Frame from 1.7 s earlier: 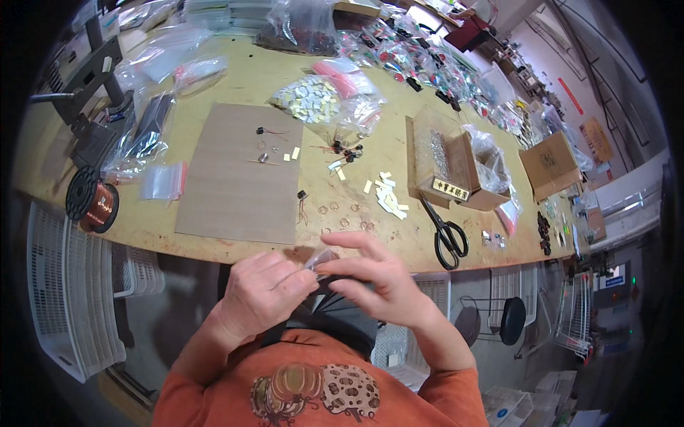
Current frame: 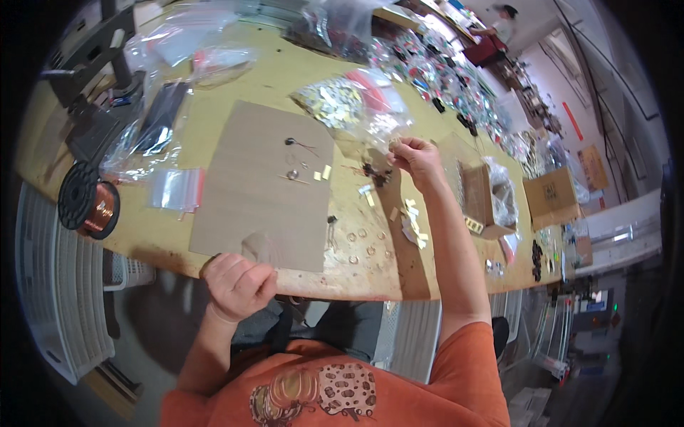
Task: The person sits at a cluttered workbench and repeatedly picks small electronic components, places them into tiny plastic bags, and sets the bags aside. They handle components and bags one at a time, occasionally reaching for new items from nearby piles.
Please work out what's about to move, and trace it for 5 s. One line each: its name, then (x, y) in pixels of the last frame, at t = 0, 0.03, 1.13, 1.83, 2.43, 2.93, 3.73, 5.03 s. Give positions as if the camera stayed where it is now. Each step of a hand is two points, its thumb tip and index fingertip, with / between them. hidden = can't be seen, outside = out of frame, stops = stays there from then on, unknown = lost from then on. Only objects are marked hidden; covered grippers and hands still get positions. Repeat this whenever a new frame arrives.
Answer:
small clear zip bag: (258, 249) (258, 248) (250, 241) (324, 240) (344, 290) (347, 314) (336, 305) (360, 307)
small pale yellow adhesive pad: hidden hidden (414, 263) (458, 203) hidden hidden hidden hidden
left hand: (271, 266)/(267, 271) (270, 266)/(266, 270) (247, 256)/(248, 263) (292, 221)/(297, 229) (324, 283)/(325, 286) (333, 323)/(336, 324) (318, 313)/(318, 312) (343, 313)/(342, 308)
right hand: (396, 143)/(395, 143) (400, 146)/(400, 147) (421, 269)/(423, 263) (463, 189)/(459, 186) (341, 285)/(336, 276) (353, 331)/(355, 321) (393, 255)/(395, 249) (379, 308)/(372, 293)

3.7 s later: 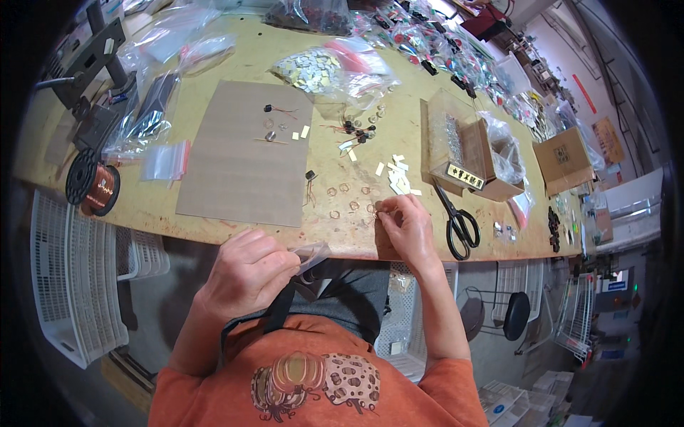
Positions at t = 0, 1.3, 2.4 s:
small clear zip bag: (310, 257) (332, 257) (306, 230)
left hand: (293, 267)/(290, 264) (317, 265)/(313, 258) (296, 235)/(295, 239)
right hand: (383, 213)/(385, 206) (354, 259)/(342, 240) (439, 142)/(454, 132)

